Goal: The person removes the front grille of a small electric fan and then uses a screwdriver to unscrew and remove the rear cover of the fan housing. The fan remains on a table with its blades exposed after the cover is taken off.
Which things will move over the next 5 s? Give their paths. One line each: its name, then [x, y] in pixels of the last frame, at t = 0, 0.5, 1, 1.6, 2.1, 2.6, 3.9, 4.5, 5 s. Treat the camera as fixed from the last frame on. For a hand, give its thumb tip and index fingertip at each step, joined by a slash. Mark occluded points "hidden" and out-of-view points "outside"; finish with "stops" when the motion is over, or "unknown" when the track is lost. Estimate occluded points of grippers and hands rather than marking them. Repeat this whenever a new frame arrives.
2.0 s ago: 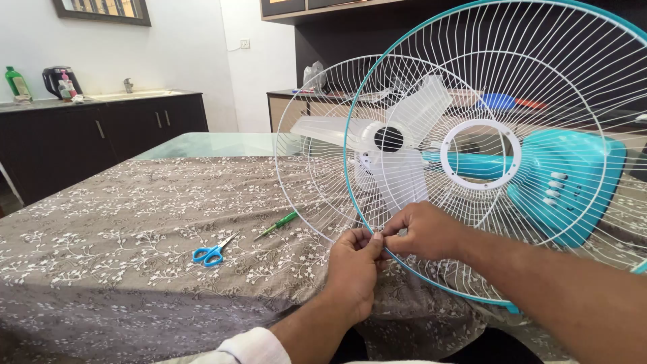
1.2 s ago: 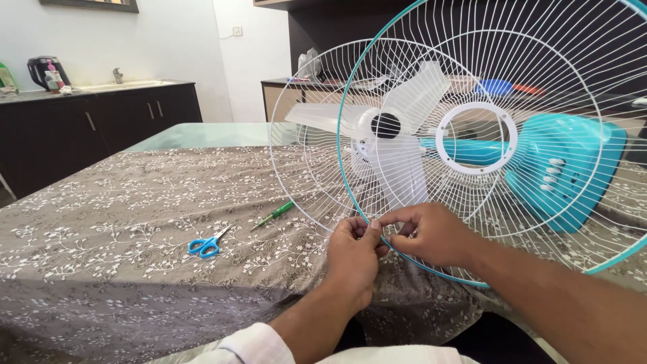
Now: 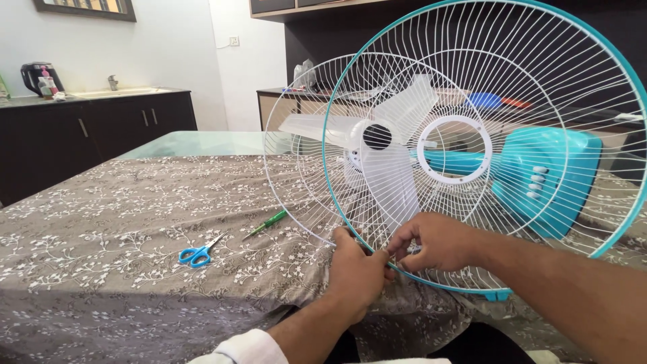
white wire fan grille with teal rim: [455, 150] [458, 147] [454, 149] [444, 150] [409, 116] [389, 129] [379, 147] [380, 149] [396, 132]
left hand: [383, 254]/[355, 235] [382, 252]/[355, 232] [370, 237]/[357, 236] [317, 179]/[310, 173] [294, 191]/[283, 184] [289, 206]/[278, 198] [259, 178]/[255, 190] [279, 214]/[263, 190] [320, 242]/[301, 224]
right hand: [408, 267]/[392, 257] [448, 263]/[448, 253] [591, 248]/[579, 249] [611, 230]/[596, 229] [526, 197]/[561, 181] [460, 229]/[467, 211] [496, 216]/[473, 211] [496, 216]/[472, 215] [496, 225]/[481, 215]

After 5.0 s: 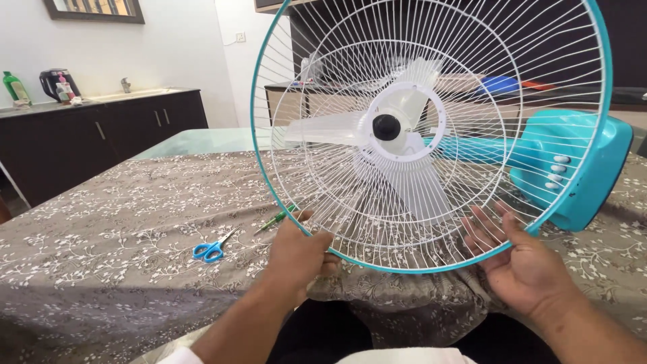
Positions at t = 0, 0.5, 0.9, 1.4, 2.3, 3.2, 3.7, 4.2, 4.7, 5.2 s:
white wire fan grille with teal rim: [405, 121] [401, 131] [402, 137] [404, 138] [399, 153] [399, 157] [401, 160] [410, 122] [450, 63] [458, 72]
left hand: [330, 233]/[311, 215] [334, 235]/[312, 221] [332, 233]/[310, 214] [315, 212]/[284, 194] [269, 156]/[272, 166] [249, 170]/[269, 167] [261, 170]/[268, 157] [245, 132]/[226, 75] [310, 84]/outside [305, 75]/outside
right hand: [510, 214]/[495, 204] [504, 218]/[507, 216] [522, 219]/[511, 225] [534, 203]/[538, 203] [555, 173]/[551, 170] [545, 204]/[508, 210] [618, 166]/[519, 152] outside/[612, 74] outside/[631, 43] [645, 91]/[616, 101]

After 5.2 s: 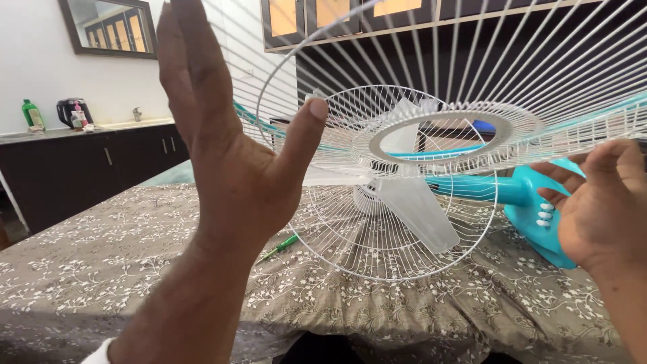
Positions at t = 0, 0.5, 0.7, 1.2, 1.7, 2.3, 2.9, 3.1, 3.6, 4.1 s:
white wire fan grille with teal rim: [443, 126] [435, 149] [408, 159] [381, 151] [385, 153] [379, 153] [385, 155] [385, 160] [387, 152] [385, 152]
left hand: [306, 129]/[196, 39] [330, 126]/[235, 42] [324, 171]/[246, 106] [332, 249]/[276, 211] [331, 245]/[277, 202] [324, 241]/[272, 204] [326, 249]/[272, 203] [327, 251]/[267, 204] [327, 245]/[274, 207] [318, 225]/[271, 207]
right hand: [614, 144]/[592, 150] [592, 147]/[568, 153] [484, 194]/[542, 169] [453, 240]/[485, 222] [453, 238]/[489, 229] [452, 243]/[485, 229] [460, 236]/[486, 231] [465, 225]/[490, 218] [473, 199]/[483, 211] [466, 199]/[463, 203]

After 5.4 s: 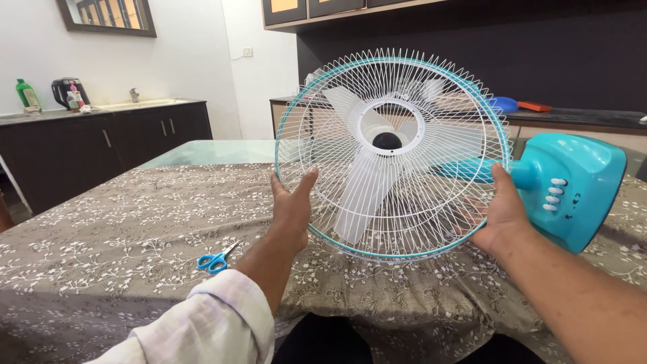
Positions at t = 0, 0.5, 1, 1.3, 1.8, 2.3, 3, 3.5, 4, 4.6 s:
green-handled screwdriver: [275, 238] [275, 238] [275, 238] [275, 238] [275, 238] [275, 238] [275, 238] [266, 235] [269, 185] [525, 157]
left hand: [317, 172]/[269, 175] [314, 177]/[271, 182] [314, 182]/[273, 191] [321, 171]/[273, 177] [317, 185]/[274, 187] [277, 187]/[258, 187] [265, 243]/[254, 235] [255, 245]/[249, 244] [263, 200]/[270, 215] [285, 200]/[274, 204]
right hand: [496, 165]/[471, 176] [500, 168]/[474, 178] [501, 173]/[466, 176] [493, 162]/[477, 175] [498, 178]/[478, 182] [492, 168]/[535, 181] [329, 258]/[332, 254] [329, 289]/[332, 289] [333, 231]/[340, 205] [557, 135]/[519, 129]

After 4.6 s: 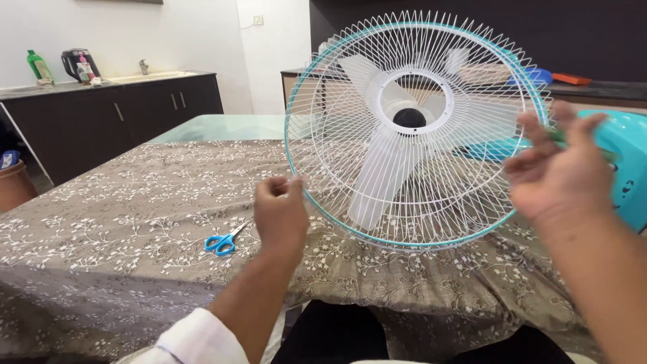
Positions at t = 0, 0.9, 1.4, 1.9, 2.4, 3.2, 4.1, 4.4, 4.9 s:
white wire fan grille with teal rim: [414, 107] [408, 110] [406, 101] [404, 102] [401, 101] [399, 99] [403, 101] [401, 100] [384, 97]
teal table fan: [471, 151] [471, 151] [456, 144] [455, 145] [454, 143] [449, 140] [452, 139] [449, 139] [436, 133]
green-handled screwdriver: [566, 140] [504, 174] [488, 163] [482, 163] [483, 160] [481, 183] [603, 212] [547, 213] [505, 210]
left hand: [298, 181]/[287, 185] [297, 146]/[316, 152] [302, 130]/[315, 138] [311, 127]/[322, 135] [302, 127]/[323, 137] [334, 162]/[337, 190] [364, 177]/[360, 196] [369, 168]/[361, 181] [342, 154]/[344, 164]
right hand: [604, 116]/[559, 109] [543, 144]/[489, 139] [525, 135]/[477, 130] [524, 139]/[481, 141] [519, 136]/[474, 135] [498, 163]/[468, 179] [581, 192]/[610, 200] [525, 200]/[559, 214] [485, 214]/[517, 211]

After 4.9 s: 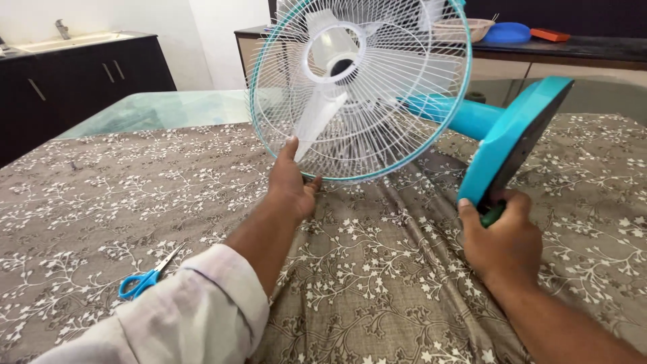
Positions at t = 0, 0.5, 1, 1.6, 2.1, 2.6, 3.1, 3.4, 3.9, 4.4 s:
white wire fan grille with teal rim: [338, 60] [308, 57] [314, 53] [290, 72] [289, 79] stops
teal table fan: [407, 104] [382, 100] [389, 104] [388, 108] [386, 106] [388, 110] [390, 115] [390, 120] [389, 115] [388, 110]
green-handled screwdriver: [492, 214] [436, 220] [443, 215] [501, 210] [502, 211] [503, 213] [509, 215] [527, 213] [421, 225] [392, 250]
left hand: [291, 138]/[298, 147] [278, 132]/[282, 147] [281, 138]/[282, 145] [272, 157]/[241, 156] [268, 162]/[250, 171] [375, 214]/[363, 193] [361, 214]/[350, 189] [361, 238]/[335, 198] [363, 243]/[338, 196] [364, 239]/[354, 213]
right hand: [465, 206]/[502, 200] [412, 244]/[419, 212] [413, 241]/[427, 207] [460, 210]/[509, 189] [462, 212]/[510, 195] [465, 213]/[505, 200] [470, 209]/[509, 198] [507, 193]/[516, 196] [423, 236]/[417, 225] [392, 240]/[382, 256]

